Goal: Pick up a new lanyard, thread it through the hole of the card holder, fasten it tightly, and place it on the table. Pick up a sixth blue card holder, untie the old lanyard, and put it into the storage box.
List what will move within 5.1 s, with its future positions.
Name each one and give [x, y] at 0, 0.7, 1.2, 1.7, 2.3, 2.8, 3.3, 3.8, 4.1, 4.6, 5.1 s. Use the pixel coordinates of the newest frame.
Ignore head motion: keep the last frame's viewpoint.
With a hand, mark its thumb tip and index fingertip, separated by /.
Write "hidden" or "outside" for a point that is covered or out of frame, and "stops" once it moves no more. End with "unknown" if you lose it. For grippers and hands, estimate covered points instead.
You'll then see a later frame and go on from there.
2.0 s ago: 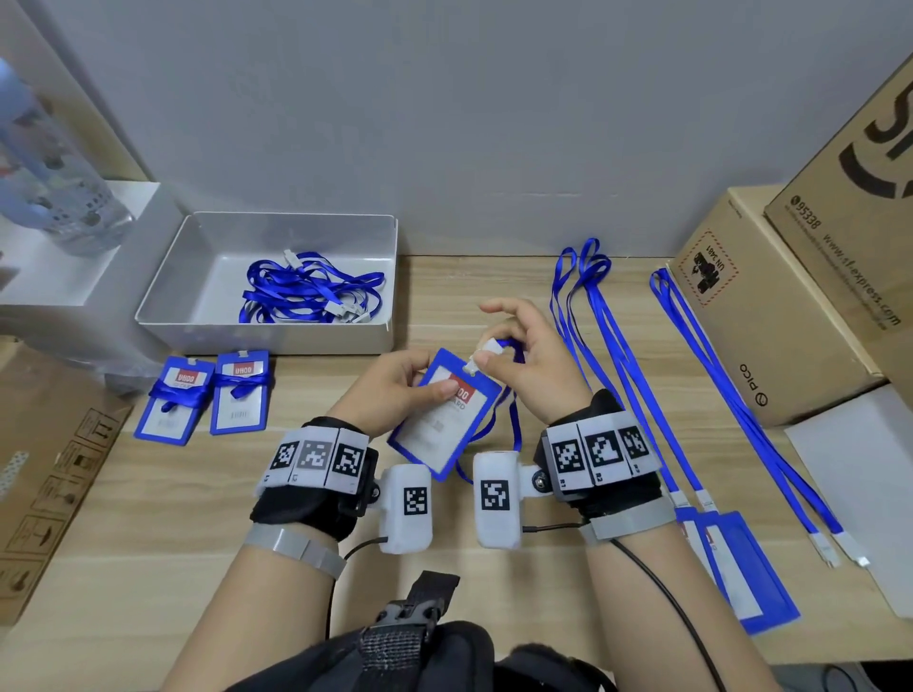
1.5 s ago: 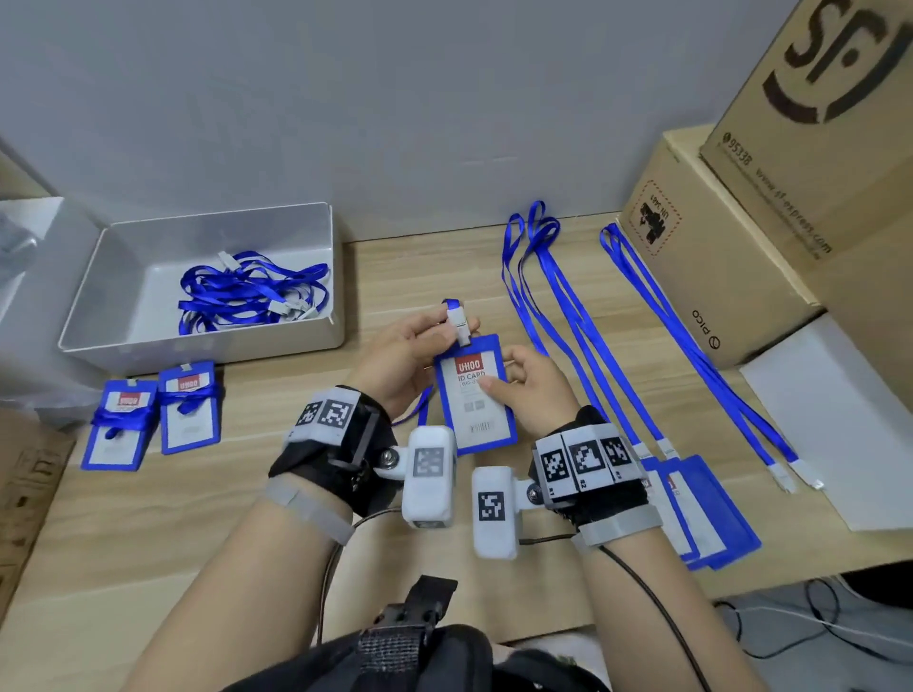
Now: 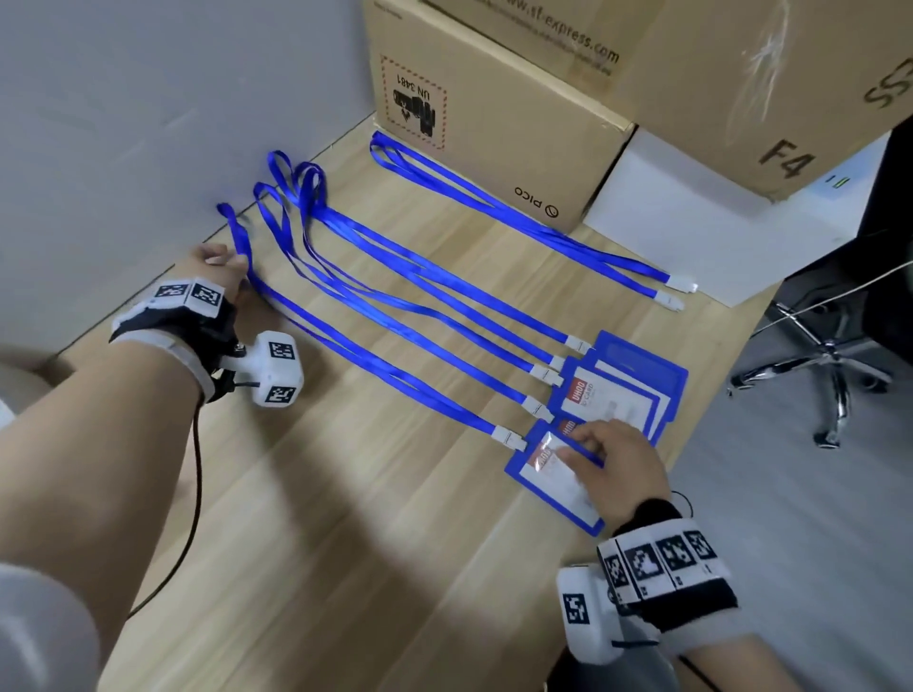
blue card holder: [559, 478] [586, 440] [586, 440] [586, 440] [586, 440] [586, 440] hidden hidden hidden hidden hidden
blue card holder: outside outside outside outside [231, 654] [317, 643] outside outside outside outside outside
blue lanyard with white clip: outside outside outside outside [207, 661] [297, 550] [350, 603] [377, 639] [373, 631] [367, 580] [283, 608]
left hand: [243, 254]/[228, 251] [228, 520]/[220, 494] outside outside [229, 651]/[196, 627] [299, 616]/[298, 653] [232, 667]/[140, 690] [289, 669]/[196, 617] [285, 674]/[193, 611] outside/[168, 668] [286, 691]/[193, 623]
right hand: [558, 444]/[567, 437] [369, 476]/[349, 472] outside outside [237, 666]/[198, 665] [346, 495]/[354, 524] [358, 482]/[367, 494] [265, 625]/[246, 576] [249, 603]/[256, 614] [245, 580]/[216, 556] [233, 671]/outside

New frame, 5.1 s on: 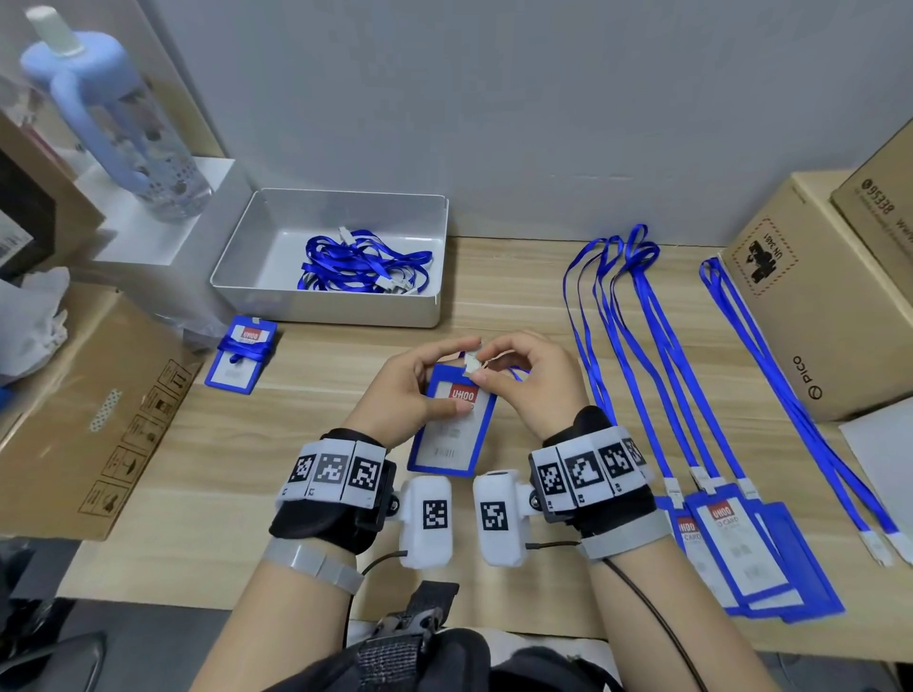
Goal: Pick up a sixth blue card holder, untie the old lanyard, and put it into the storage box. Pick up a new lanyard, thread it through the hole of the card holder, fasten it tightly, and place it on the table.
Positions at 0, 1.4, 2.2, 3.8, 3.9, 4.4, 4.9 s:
blue card holder: [454, 421] [457, 411] [454, 380] [470, 276] [422, 257] [293, 215] [463, 290]
blue lanyard with white clip: [511, 371] [480, 348] [500, 330] [479, 216] [464, 299] [382, 241] [385, 251]
left hand: [468, 409]/[479, 342] [469, 403]/[478, 329] [451, 367]/[463, 355] [472, 262]/[491, 236] [428, 241]/[438, 215] [292, 196]/[291, 190] [461, 268]/[468, 269]
right hand: [470, 374]/[477, 362] [473, 366]/[494, 347] [484, 339]/[506, 310] [458, 337]/[466, 338] [445, 320]/[450, 331] [376, 253]/[403, 223] [560, 320]/[557, 304]

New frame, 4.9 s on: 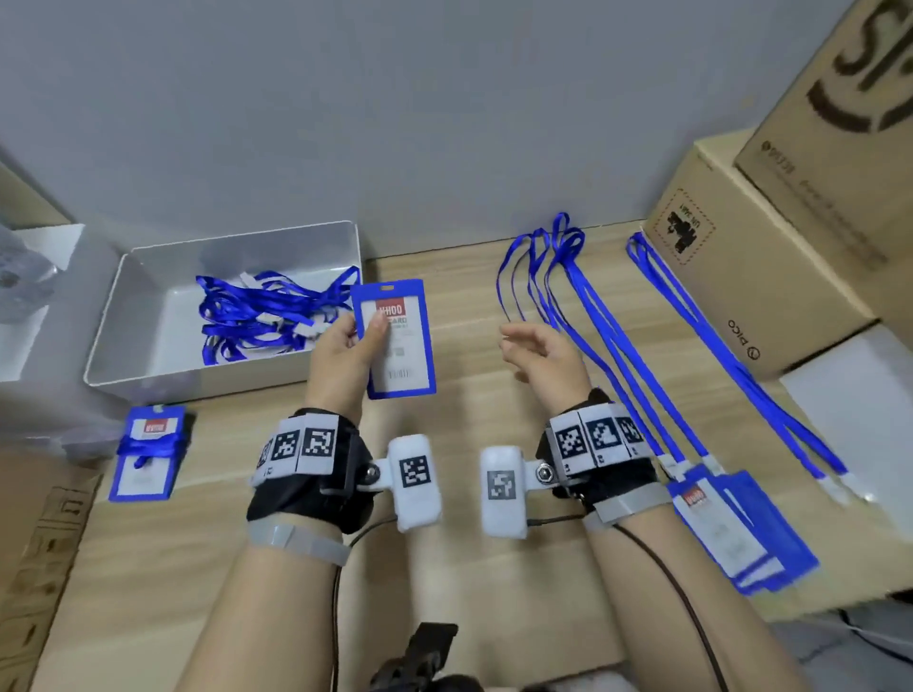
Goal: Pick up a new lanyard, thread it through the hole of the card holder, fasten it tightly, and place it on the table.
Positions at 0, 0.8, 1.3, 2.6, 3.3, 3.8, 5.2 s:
blue card holder: [395, 338] [668, 391] [673, 391] [329, 417] [421, 446] [438, 439] [413, 416]
blue lanyard with white clip: [739, 368] [712, 363] [704, 360] [439, 422] [450, 356] [408, 475] [461, 422]
left hand: [387, 315]/[396, 314] [670, 360]/[670, 365] [673, 361]/[676, 364] [317, 386]/[323, 381] [444, 406]/[450, 406] [467, 399]/[472, 404] [439, 371]/[440, 384]
right hand: [507, 348]/[500, 330] [859, 499]/[841, 463] [856, 495]/[827, 457] [447, 382]/[439, 364] [444, 377]/[444, 327] [442, 369]/[468, 369] [441, 372]/[448, 372]

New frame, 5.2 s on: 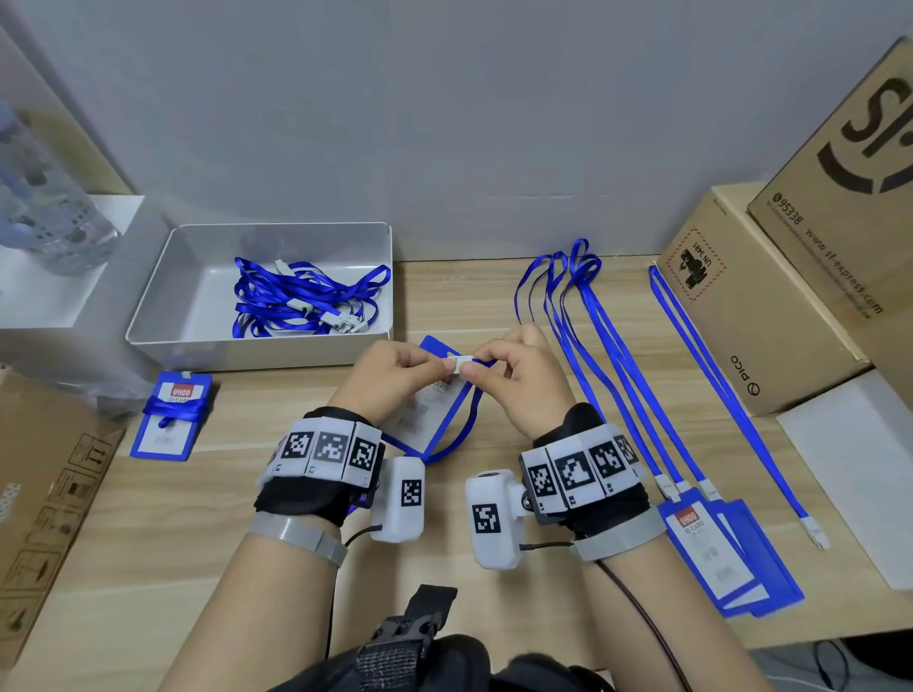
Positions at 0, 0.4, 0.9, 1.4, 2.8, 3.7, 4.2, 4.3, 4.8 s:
blue card holder: [429, 399] [429, 401] [431, 392] [432, 392] [432, 406] [440, 412] [472, 408] [489, 421] [562, 542]
blue lanyard with white clip: [465, 421] [469, 419] [478, 422] [477, 438] [469, 444] [472, 450] [421, 456] [429, 448] [509, 369]
left hand: [458, 360]/[457, 373] [433, 366]/[455, 375] [438, 349]/[453, 369] [436, 358]/[438, 341] [442, 373]/[460, 348] [466, 385]/[467, 383] [462, 372]/[475, 369] [475, 375]/[489, 368] [502, 268]/[505, 278]
right hand: [460, 361]/[466, 363] [480, 348]/[478, 363] [480, 353]/[478, 355] [495, 352]/[473, 352] [455, 385]/[481, 371] [474, 392]/[483, 366] [473, 392]/[486, 376] [488, 400]/[498, 386] [558, 523]/[560, 513]

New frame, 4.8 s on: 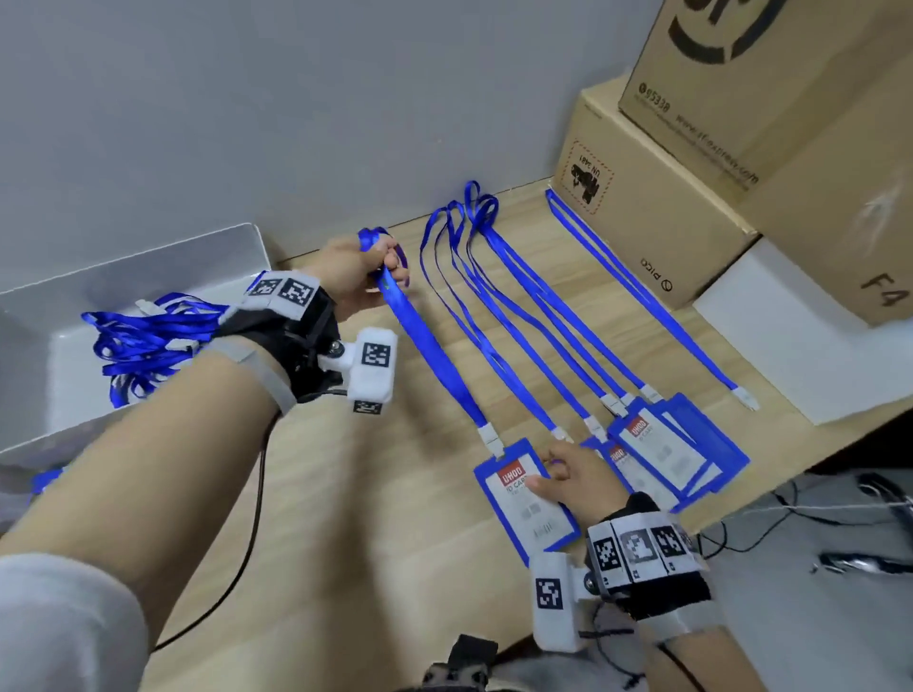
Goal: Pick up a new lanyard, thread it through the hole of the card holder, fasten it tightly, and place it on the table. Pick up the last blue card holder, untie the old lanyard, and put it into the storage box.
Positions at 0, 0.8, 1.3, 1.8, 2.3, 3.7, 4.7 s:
blue card holder: [528, 501] [586, 490] [555, 513] [541, 531] stops
blue lanyard with white clip: [428, 347] [475, 318] [452, 338] [434, 348] [329, 297] stops
blue card holder: [47, 481] [47, 481] [47, 481] [47, 481] [47, 481] [346, 386] [291, 428]
blue lanyard with white clip: [67, 510] [67, 510] [67, 510] [67, 510] [67, 510] [339, 375] [353, 386]
left hand: [389, 241]/[394, 251] [418, 250]/[419, 229] [396, 304]/[395, 284] [397, 266]/[397, 264] [142, 456]/[141, 437] [342, 381]/[342, 361] [289, 405]/[275, 371]
right hand: [521, 481]/[520, 472] [594, 472]/[600, 466] [559, 489]/[574, 492] [543, 452]/[539, 450] [243, 440]/[233, 437] [375, 375]/[375, 367] [415, 291]/[416, 302]

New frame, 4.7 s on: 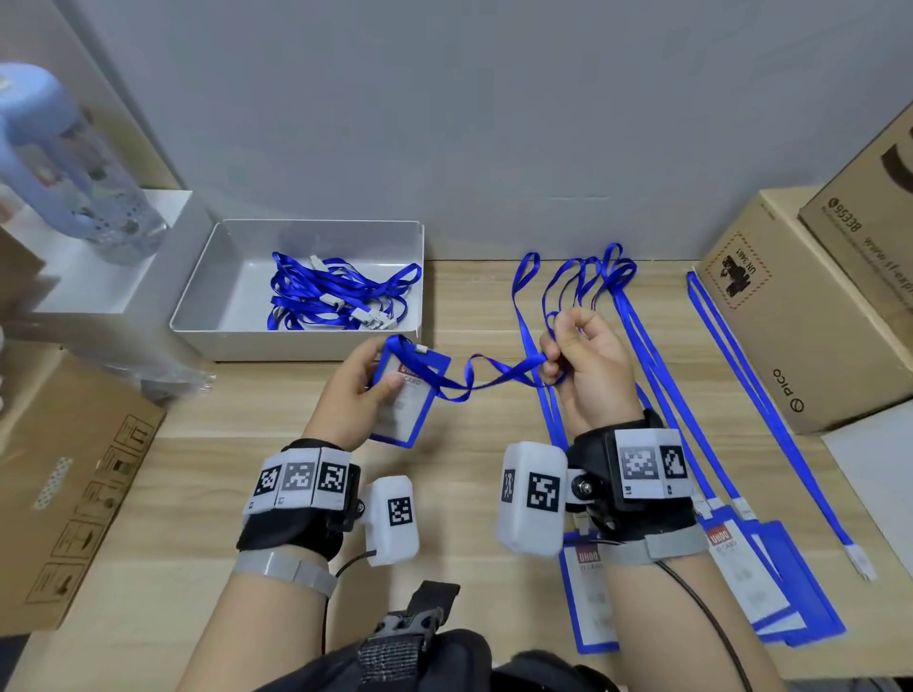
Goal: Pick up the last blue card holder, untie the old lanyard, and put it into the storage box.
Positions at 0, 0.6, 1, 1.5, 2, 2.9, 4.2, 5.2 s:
blue card holder: [405, 395] [435, 391] [435, 402] [441, 410] [445, 414] [444, 416] [408, 401] [238, 275]
blue lanyard with white clip: [471, 378] [459, 345] [465, 328] [455, 334] [454, 335] [457, 348] [453, 408] [341, 259]
left hand: [407, 377]/[409, 344] [435, 375]/[445, 317] [432, 386]/[441, 317] [443, 396]/[457, 334] [447, 401]/[462, 335] [448, 401]/[468, 328] [452, 366]/[434, 374] [241, 200]/[250, 208]
right hand: [552, 318]/[553, 327] [453, 372]/[465, 339] [492, 326]/[507, 304] [458, 352]/[455, 324] [454, 351]/[459, 342] [449, 347]/[464, 346] [471, 335]/[478, 308] [401, 349]/[402, 364]

